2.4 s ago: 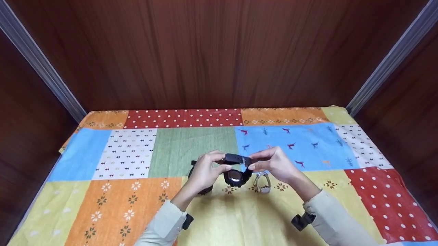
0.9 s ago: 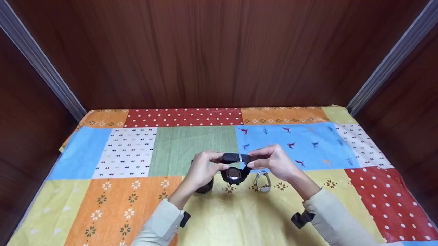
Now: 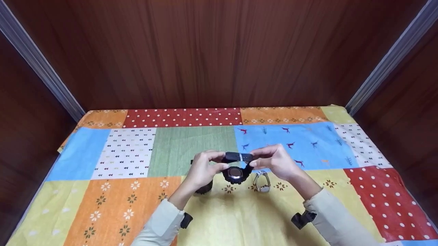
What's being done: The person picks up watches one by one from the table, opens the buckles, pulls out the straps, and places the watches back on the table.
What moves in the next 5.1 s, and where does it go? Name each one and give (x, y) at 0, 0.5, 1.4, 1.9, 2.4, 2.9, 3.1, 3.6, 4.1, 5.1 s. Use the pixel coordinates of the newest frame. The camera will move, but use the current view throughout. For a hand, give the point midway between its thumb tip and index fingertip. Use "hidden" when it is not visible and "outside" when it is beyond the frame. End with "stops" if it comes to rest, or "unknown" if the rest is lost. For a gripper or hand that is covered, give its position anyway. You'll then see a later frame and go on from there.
left hand: (231, 158) (230, 157) (229, 159) (228, 159) (228, 159) (228, 159) (228, 159) (227, 160) (227, 159) (223, 154)
right hand: (252, 158) (254, 157) (255, 157) (256, 156) (256, 155) (256, 156) (256, 156) (256, 157) (257, 156) (261, 151)

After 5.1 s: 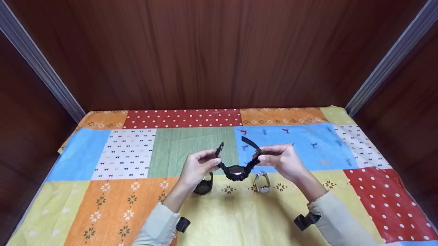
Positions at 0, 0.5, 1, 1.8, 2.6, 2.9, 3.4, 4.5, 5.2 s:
black digital watch: (237, 169) (236, 171) (233, 172) (230, 173) (228, 170) (228, 168) (227, 165) stops
left hand: (223, 154) (225, 154) (226, 155) (224, 158) (221, 157) (221, 156) (220, 156) (242, 164) (255, 177)
right hand: (261, 152) (254, 153) (249, 155) (244, 159) (243, 158) (244, 159) (248, 156) (269, 159) (276, 167)

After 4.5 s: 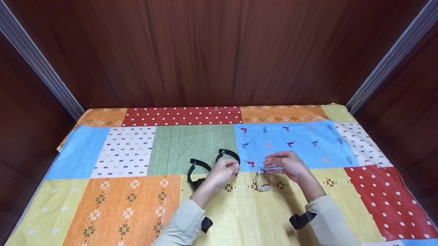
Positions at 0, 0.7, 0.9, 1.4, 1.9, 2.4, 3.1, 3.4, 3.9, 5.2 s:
white-strap watch with rose gold case: (261, 182) (261, 182) (261, 182) (263, 181) (263, 181) (263, 182) (256, 168) (249, 164) (240, 161) (237, 154)
left hand: (242, 162) (255, 175) (257, 176) (259, 180) (261, 179) (260, 179) (252, 167) (245, 163) (234, 159) (233, 151)
right hand: (270, 157) (277, 165) (276, 168) (274, 173) (273, 174) (273, 174) (268, 162) (260, 159) (251, 155) (247, 150)

